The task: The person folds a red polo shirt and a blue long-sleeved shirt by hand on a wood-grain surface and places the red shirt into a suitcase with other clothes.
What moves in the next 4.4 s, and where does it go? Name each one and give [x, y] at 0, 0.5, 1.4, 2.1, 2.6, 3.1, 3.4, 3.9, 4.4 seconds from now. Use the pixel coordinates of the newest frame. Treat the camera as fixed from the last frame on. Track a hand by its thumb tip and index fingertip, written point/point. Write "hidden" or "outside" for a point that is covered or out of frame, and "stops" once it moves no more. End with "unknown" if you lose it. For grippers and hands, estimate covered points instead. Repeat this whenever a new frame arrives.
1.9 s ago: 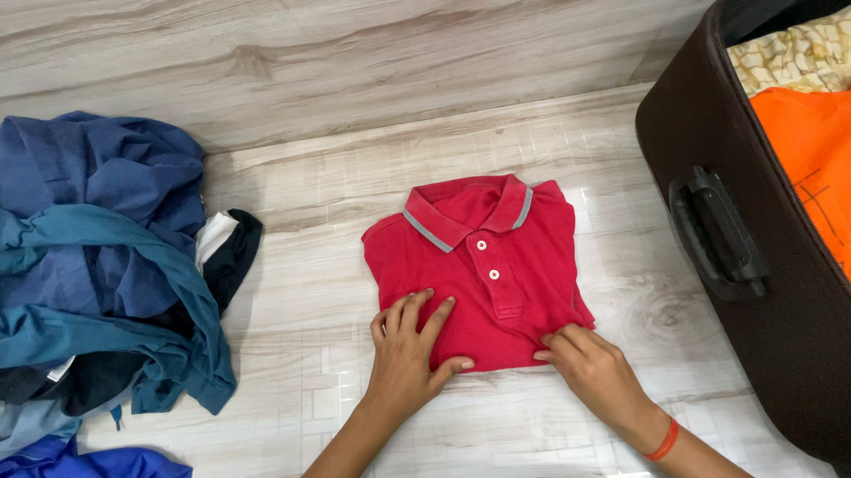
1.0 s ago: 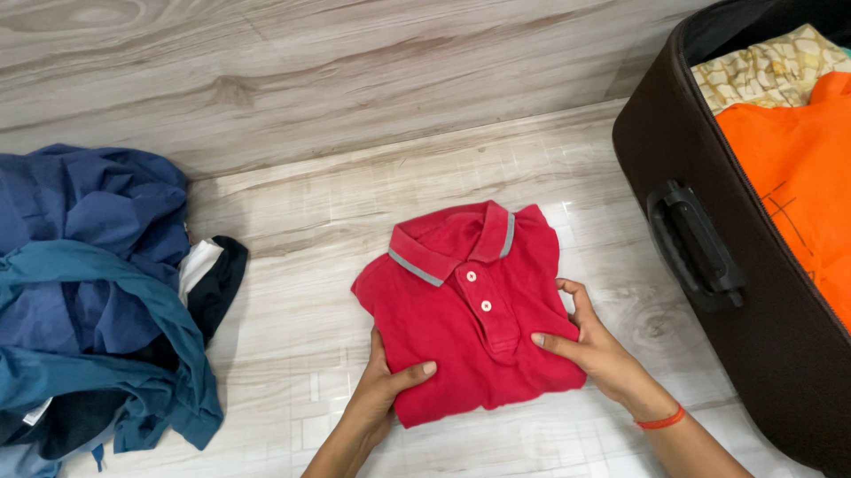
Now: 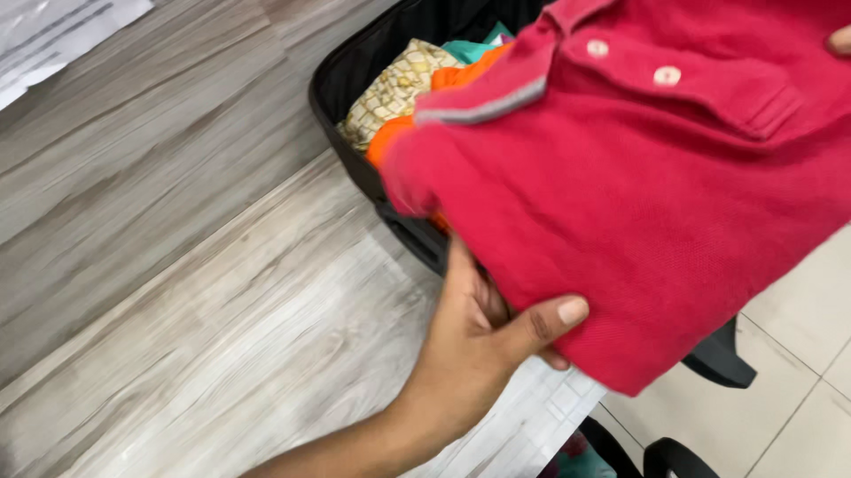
red polo shirt: [652, 173] [728, 211] [714, 203] hidden hidden hidden hidden hidden hidden
teal-blue long-sleeved shirt: outside outside outside outside outside outside outside [124, 423] [284, 344]
left hand: [559, 315]/[491, 208] [756, 329]/[718, 186] [716, 344]/[692, 213] [425, 365]/[401, 323] [285, 426]/[244, 399] outside outside [156, 469]/[125, 448] [167, 433]/[167, 422]
right hand: [753, 86]/outside [757, 276]/[774, 137] [723, 297]/[730, 174] unknown

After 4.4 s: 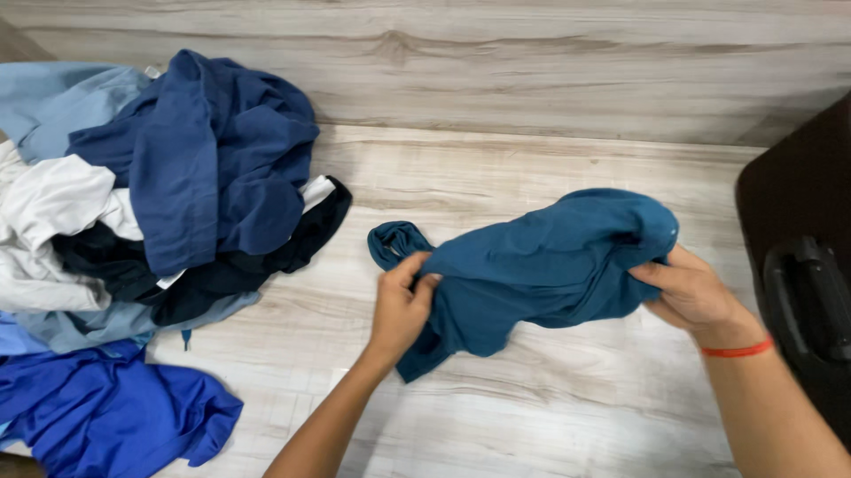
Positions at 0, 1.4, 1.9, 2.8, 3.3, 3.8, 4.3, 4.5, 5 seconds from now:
teal-blue long-sleeved shirt: [539, 272] [562, 255] [586, 243] [598, 266] [583, 287] [594, 306] [604, 300] [601, 308] [607, 285]
left hand: [442, 268]/[446, 261] [431, 182]/[432, 184] [427, 213]/[427, 212] [497, 255]/[505, 239] [472, 196]/[485, 197] [504, 272]/[494, 260] [573, 296]/[567, 293] [582, 275]/[579, 288] [598, 279]/[608, 271]
right hand: [633, 255]/[604, 230] [604, 312]/[610, 309] [667, 249]/[667, 243] [513, 280]/[541, 282] [719, 283]/[681, 257] [707, 324]/[728, 301] [683, 301]/[683, 300] [744, 272]/[729, 277] [650, 291]/[654, 281]

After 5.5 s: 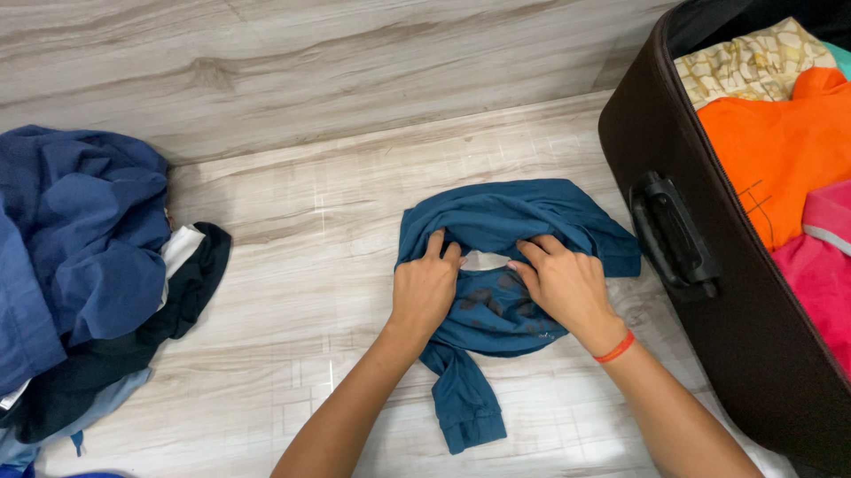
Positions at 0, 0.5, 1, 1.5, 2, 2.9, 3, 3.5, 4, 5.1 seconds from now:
teal-blue long-sleeved shirt: [503, 279] [506, 276] [494, 285] [490, 278] [491, 277] [442, 130] [460, 207] [482, 215] [469, 240] [467, 233]
left hand: [466, 263]/[451, 251] [464, 250]/[460, 250] [450, 236]/[447, 241] [391, 221]/[411, 228] [473, 252]/[451, 274] [291, 169]/[304, 94] [384, 208]/[394, 183] [424, 276]/[429, 263] [425, 316]/[424, 296] [463, 285]/[463, 286]
right hand: [510, 268]/[522, 248] [525, 231]/[528, 233] [527, 232]/[528, 227] [565, 191]/[531, 193] [530, 227]/[498, 214] [603, 161]/[611, 138] [549, 225]/[544, 202] [470, 279]/[458, 267] [495, 267]/[494, 262] [479, 281]/[481, 282]

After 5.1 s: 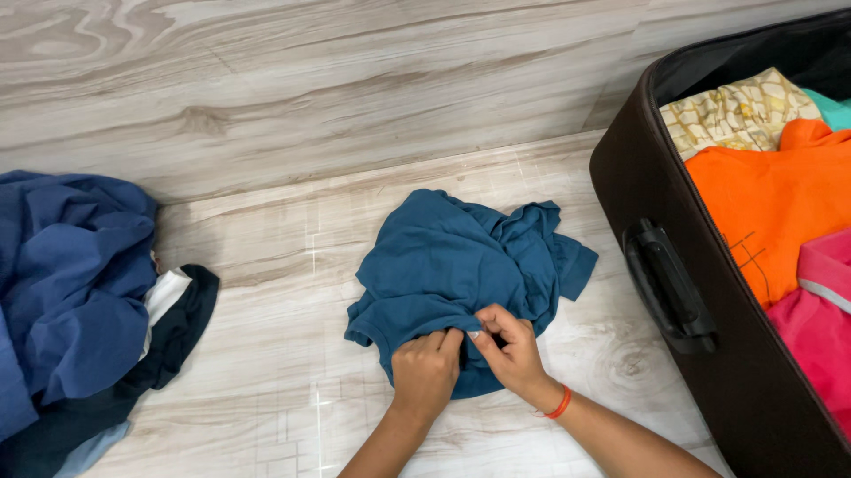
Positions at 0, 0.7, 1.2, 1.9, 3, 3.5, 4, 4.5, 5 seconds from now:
left hand: [456, 333]/[456, 334] [446, 342]/[438, 354] [467, 342]/[449, 357] [438, 333]/[437, 343] [464, 332]/[453, 327] [474, 336]/[460, 319] [450, 326]/[446, 329] [435, 321]/[430, 318] [478, 339]/[458, 330]
right hand: [471, 328]/[474, 330] [472, 344]/[464, 344] [476, 319]/[475, 318] [496, 321]/[503, 307] [519, 290]/[509, 287] [490, 329]/[485, 324] [487, 316]/[480, 313] [492, 332]/[484, 317] [479, 328]/[478, 327]

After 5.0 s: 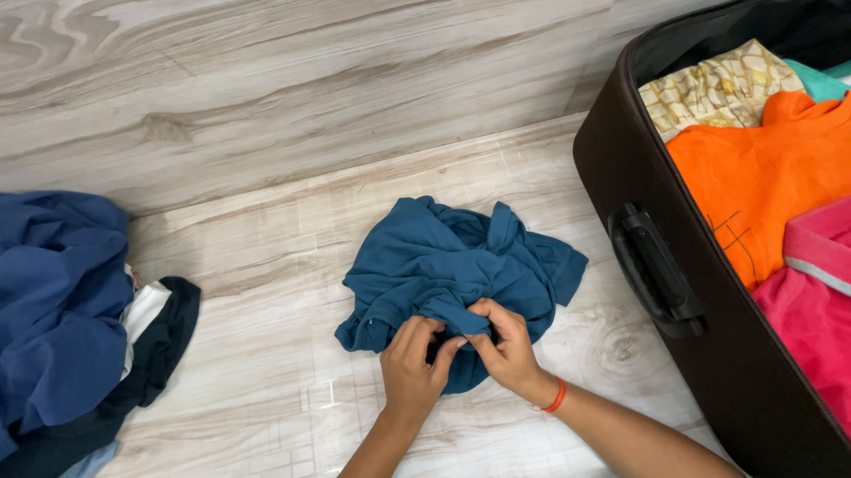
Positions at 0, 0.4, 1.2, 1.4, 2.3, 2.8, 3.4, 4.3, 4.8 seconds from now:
teal-blue long-sleeved shirt: [452, 279] [456, 283] [458, 282] [463, 289] [517, 235] [457, 295] [404, 298] [385, 295] [398, 284]
left hand: [466, 336]/[445, 327] [445, 334]/[441, 323] [458, 352]/[453, 345] [448, 337]/[436, 306] [253, 317]/[245, 324] [427, 324]/[402, 278] [312, 272]/[311, 266] [437, 333]/[424, 316] [400, 277]/[402, 261]
right hand: [466, 325]/[466, 323] [462, 338]/[450, 327] [445, 385]/[429, 375] [453, 386]/[432, 377] [594, 159]/[575, 177] [441, 384]/[428, 367] [563, 206]/[553, 228] [440, 258]/[438, 248] [435, 338]/[431, 322]

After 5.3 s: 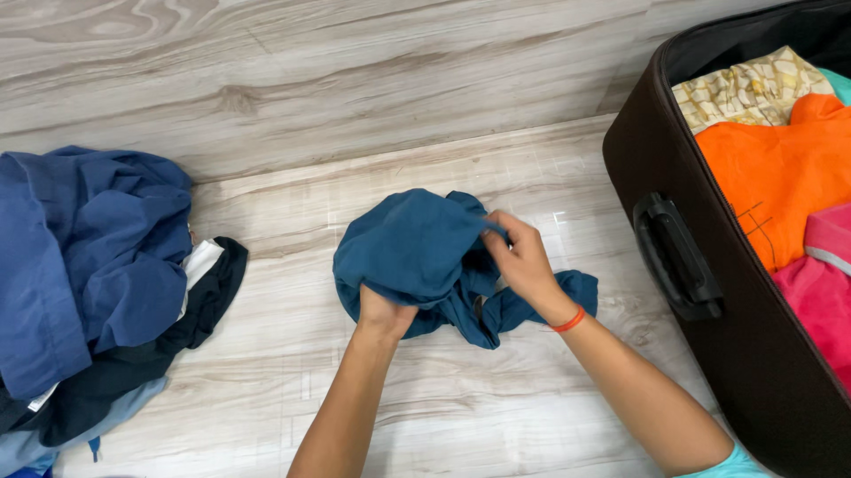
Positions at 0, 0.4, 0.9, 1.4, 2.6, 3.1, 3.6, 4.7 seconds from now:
teal-blue long-sleeved shirt: [425, 259] [440, 250] [476, 231] [497, 227] [493, 222] [454, 231] [440, 260] [399, 251]
left hand: [395, 255]/[414, 242] [476, 297]/[458, 279] [360, 197]/[397, 221] [471, 255]/[452, 247] [473, 268]/[445, 249] [394, 188]/[410, 192] [436, 217]/[397, 126] [486, 273]/[460, 274]
right hand: [481, 232]/[480, 231] [486, 200]/[470, 200] [535, 153]/[533, 159] [564, 145]/[545, 141] [481, 264]/[474, 239] [500, 243]/[517, 194] [489, 225]/[484, 194] [486, 266]/[488, 249]

